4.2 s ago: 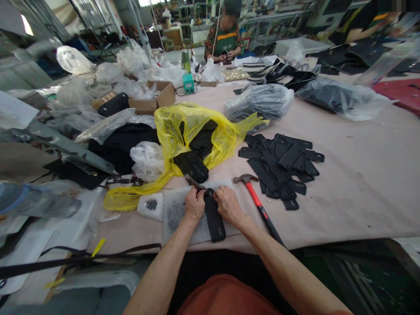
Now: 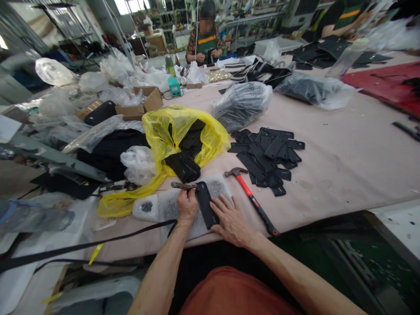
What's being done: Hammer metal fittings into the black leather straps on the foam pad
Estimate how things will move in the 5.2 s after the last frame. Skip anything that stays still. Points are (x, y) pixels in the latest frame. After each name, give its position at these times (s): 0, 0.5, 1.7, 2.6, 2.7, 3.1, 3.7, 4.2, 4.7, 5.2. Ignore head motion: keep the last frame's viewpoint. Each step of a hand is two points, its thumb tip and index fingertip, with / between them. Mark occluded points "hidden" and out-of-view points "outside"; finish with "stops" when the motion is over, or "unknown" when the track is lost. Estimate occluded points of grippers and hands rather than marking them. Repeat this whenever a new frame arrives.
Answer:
metal punch tool: (184, 186) (184, 184) (182, 183) (179, 183) (177, 186) (191, 182) (194, 183) (199, 182) (202, 181) (204, 180)
black leather strap: (207, 206) (204, 195) (231, 202) (209, 205) (207, 206) (208, 207) (209, 206) (210, 208) stops
left hand: (192, 188)/(194, 186) (193, 188)/(194, 187) (192, 186)/(192, 186) (189, 187)/(190, 187) (189, 188)/(190, 187) (199, 186)/(201, 184) (203, 186)/(204, 184) stops
right hand: (213, 227)/(209, 204) (208, 201)/(208, 188) (223, 176)/(218, 178) (212, 198)/(207, 190) (210, 200)/(207, 193) (210, 202)/(207, 194) (211, 201)/(209, 196) (211, 201)/(209, 197) (246, 192)/(246, 185) (246, 190)/(250, 188)

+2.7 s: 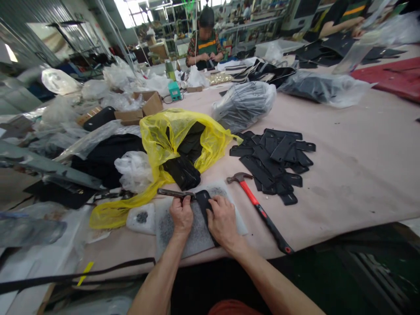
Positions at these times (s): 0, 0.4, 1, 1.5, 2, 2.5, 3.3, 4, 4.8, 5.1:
red and black claw hammer: (259, 207) (259, 207) (259, 207) (259, 207) (258, 206) (259, 202) (253, 189) (254, 190) (261, 208) (261, 208)
metal punch tool: (175, 193) (189, 189) (193, 190) (198, 189) (202, 188) (204, 187) (204, 188) (204, 189) (195, 188) (185, 188)
left hand: (187, 196)/(189, 194) (198, 194)/(201, 191) (203, 194)/(204, 191) (203, 193)/(206, 191) (204, 195)/(207, 192) (205, 196)/(208, 191) (205, 196)/(207, 195) (205, 196)/(207, 195) (200, 194)/(203, 192) (193, 192)/(196, 190)
right hand: (210, 210)/(207, 202) (210, 213)/(208, 203) (212, 211)/(209, 205) (212, 211)/(209, 207) (251, 201)/(252, 193) (252, 199)/(256, 197) (249, 194)/(252, 197) (250, 196)/(251, 198) (210, 235)/(208, 211) (211, 234)/(208, 211)

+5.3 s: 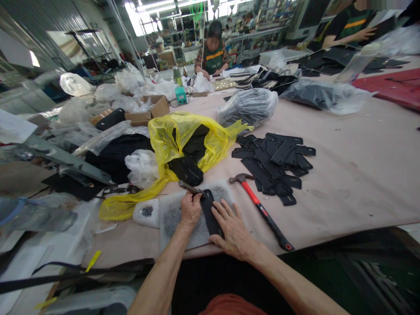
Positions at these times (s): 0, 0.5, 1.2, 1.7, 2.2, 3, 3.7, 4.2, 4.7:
red and black claw hammer: (261, 207) (261, 207) (261, 207) (261, 207) (261, 207) (259, 205) (271, 177) (309, 152) (257, 187)
metal punch tool: (191, 188) (191, 190) (192, 190) (197, 194) (198, 194) (205, 193) (209, 191) stops
black leather strap: (212, 215) (208, 202) (208, 190) stops
left hand: (198, 193)/(201, 192) (200, 196)/(203, 194) (201, 196)/(204, 193) (206, 199)/(210, 197) (207, 199)/(210, 197) (209, 201)/(212, 197) (208, 201)/(211, 200) stops
right hand: (212, 238)/(211, 209) (207, 206)/(208, 190) (209, 207)/(211, 189) (216, 209)/(213, 194) (216, 208)/(214, 194) (243, 196)/(247, 186) (261, 171)/(258, 180) (282, 159)/(274, 173) (259, 173)/(250, 189)

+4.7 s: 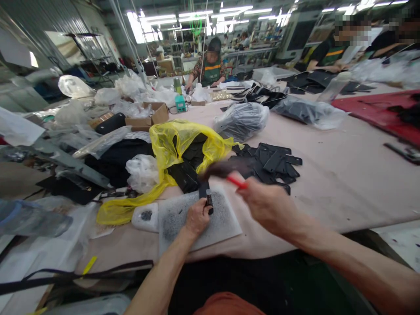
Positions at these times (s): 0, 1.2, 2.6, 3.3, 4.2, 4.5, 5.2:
red and black claw hammer: (253, 192) (258, 214) stops
metal punch tool: (208, 198) (189, 192) (179, 201) (180, 201) (189, 190) (188, 190) (195, 192)
black leather strap: (205, 196) (205, 195) (259, 168) stops
black leather strap: hidden hidden (185, 176) (205, 204) (207, 217) stops
left hand: (208, 206)/(210, 205) (197, 197)/(199, 196) (184, 206)/(187, 203) (185, 205)/(188, 202) (198, 194)/(200, 192) (198, 194)/(200, 192) (201, 195)/(204, 193)
right hand: (255, 179)/(247, 192) (213, 213)/(209, 200) (182, 182)/(186, 178) (212, 213)/(210, 203) (213, 229)/(210, 217) stops

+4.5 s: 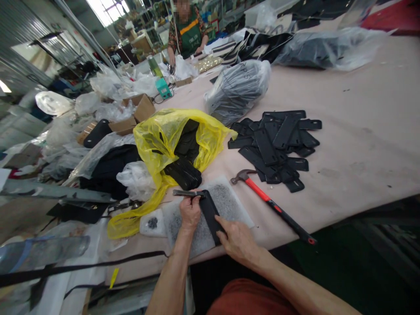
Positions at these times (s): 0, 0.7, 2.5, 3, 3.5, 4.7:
red and black claw hammer: (272, 203) (272, 203) (266, 143) (256, 171) hidden (267, 194)
metal punch tool: (186, 193) (194, 194) (201, 186) (202, 188) (200, 190) (187, 199)
right hand: (220, 232)/(215, 216) (220, 233)/(215, 216) (234, 176)/(243, 187) (245, 183)/(247, 186) unknown

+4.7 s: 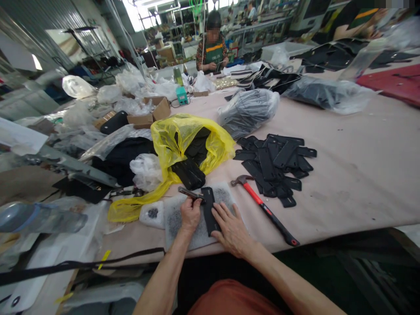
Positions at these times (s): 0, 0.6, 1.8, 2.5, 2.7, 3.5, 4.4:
red and black claw hammer: (262, 206) (262, 206) (262, 206) (262, 206) (263, 205) (329, 150) (258, 199)
metal punch tool: (191, 194) (196, 196) (199, 195) (206, 196) (206, 198) (211, 193) (210, 195)
black leather strap: (211, 211) (209, 195) (208, 190) stops
left hand: (199, 198)/(201, 196) (203, 201)/(206, 199) (208, 201)/(210, 197) (210, 202)/(214, 199) stops
right hand: (215, 231)/(211, 209) (215, 215)/(212, 198) (219, 208)/(214, 193) (219, 209)/(213, 194) (237, 200)/(236, 188) (305, 167)/(294, 170) (269, 185)/(272, 194)

